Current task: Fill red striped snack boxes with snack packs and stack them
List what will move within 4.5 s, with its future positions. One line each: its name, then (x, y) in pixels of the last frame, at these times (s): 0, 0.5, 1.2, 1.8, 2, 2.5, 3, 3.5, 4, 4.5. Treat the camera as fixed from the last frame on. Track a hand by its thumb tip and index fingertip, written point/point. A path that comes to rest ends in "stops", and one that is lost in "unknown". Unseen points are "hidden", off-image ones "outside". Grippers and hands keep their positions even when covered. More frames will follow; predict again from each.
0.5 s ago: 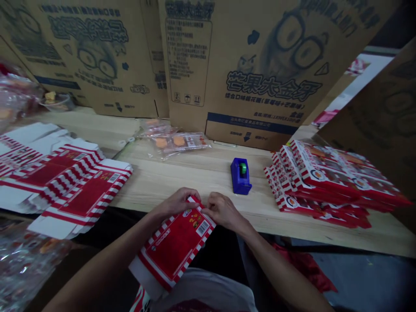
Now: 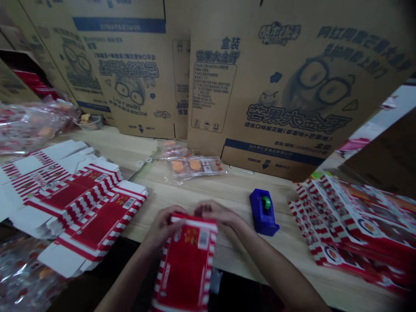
red striped snack box: (187, 264) (183, 233) (162, 237) (175, 242) (184, 247) (220, 304) outside outside outside outside
clear snack pack: (197, 166) (205, 185) (218, 217) (214, 224) hidden hidden hidden hidden hidden hidden
left hand: (186, 224)/(186, 221) (177, 258)/(188, 214) (181, 248)/(174, 214) (195, 259)/(189, 219) (205, 258)/(195, 218) (210, 268)/(205, 236) (206, 263)/(200, 264) (200, 267)/(202, 270) (199, 268)/(203, 263) (204, 260)/(207, 260)

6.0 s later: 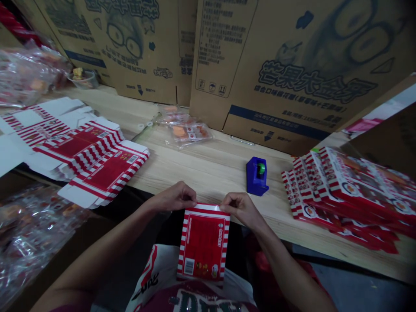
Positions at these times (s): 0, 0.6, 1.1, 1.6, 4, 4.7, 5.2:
red striped snack box: (204, 243) (204, 244) (210, 243) (208, 244) (415, 187) stops
red striped snack box: (109, 172) (109, 172) (109, 172) (109, 172) (113, 169) (214, 207) (219, 208)
left hand: (197, 206)/(194, 211) (199, 209)/(202, 212) (208, 208)/(206, 213) (209, 208)/(207, 210) (124, 172)/(109, 150) (208, 205)/(203, 195) (203, 209)/(204, 198)
right hand: (219, 208)/(224, 211) (224, 215)/(223, 220) (266, 180)/(264, 183) (264, 193)/(260, 197) (281, 196)/(280, 192) (227, 210)/(225, 205) (233, 204)/(231, 201)

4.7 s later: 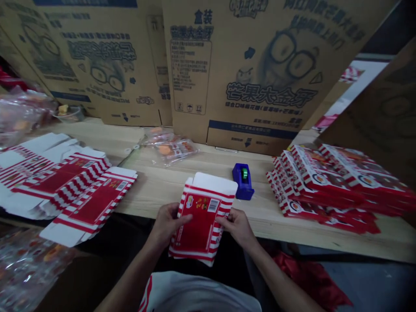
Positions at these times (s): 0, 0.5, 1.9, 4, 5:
red striped snack box: (202, 218) (207, 218) (201, 252) (200, 234) (167, 225)
left hand: (194, 217)/(191, 208) (190, 222)/(193, 212) (195, 217)/(195, 214) (195, 198)/(193, 195) (174, 196)/(172, 195)
right hand: (214, 219)/(213, 215) (221, 212)/(220, 210) (216, 217)/(218, 212) (250, 196)/(247, 200) (191, 189)/(190, 196)

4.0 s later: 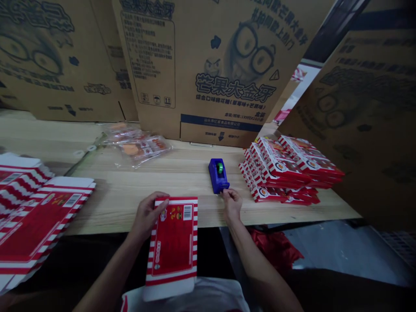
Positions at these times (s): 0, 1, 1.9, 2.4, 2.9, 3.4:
red striped snack box: (174, 245) (142, 251) (139, 233) (118, 230) (132, 221) (137, 229)
clear snack pack: (144, 147) (144, 147) (172, 177) (183, 191) (188, 197) (196, 213)
left hand: (169, 201)/(167, 198) (142, 205)/(142, 204) (136, 264)/(154, 210) (134, 241)/(127, 205) (149, 231)/(141, 197) (149, 244)/(150, 205)
right hand: (225, 190)/(223, 193) (164, 193)/(164, 200) (173, 189)/(172, 192) (176, 169)/(175, 171) (172, 185)/(167, 189) (179, 195)/(174, 198)

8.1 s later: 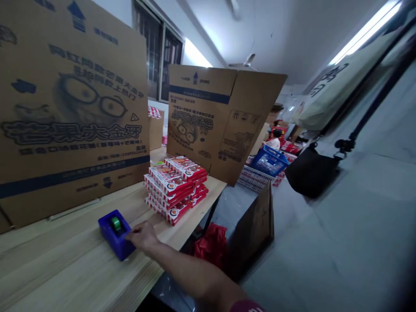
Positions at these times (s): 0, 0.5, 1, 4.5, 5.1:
red striped snack box: hidden hidden outside (160, 184) (160, 184)
right hand: (123, 239)/(123, 239) (124, 240)/(125, 239) (129, 252)/(134, 255) outside outside

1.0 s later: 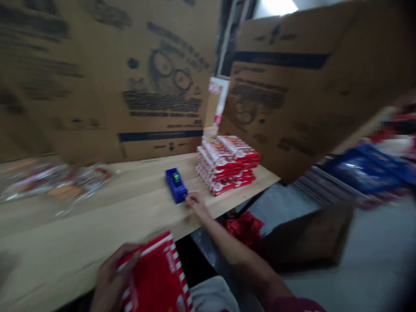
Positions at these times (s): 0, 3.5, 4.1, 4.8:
red striped snack box: (156, 277) (212, 154) stops
red striped snack box: hidden (127, 245) (127, 244) (135, 287)
right hand: (182, 199)/(185, 202) (141, 230)/(139, 230) (139, 220)/(139, 221) (149, 230)/(148, 227)

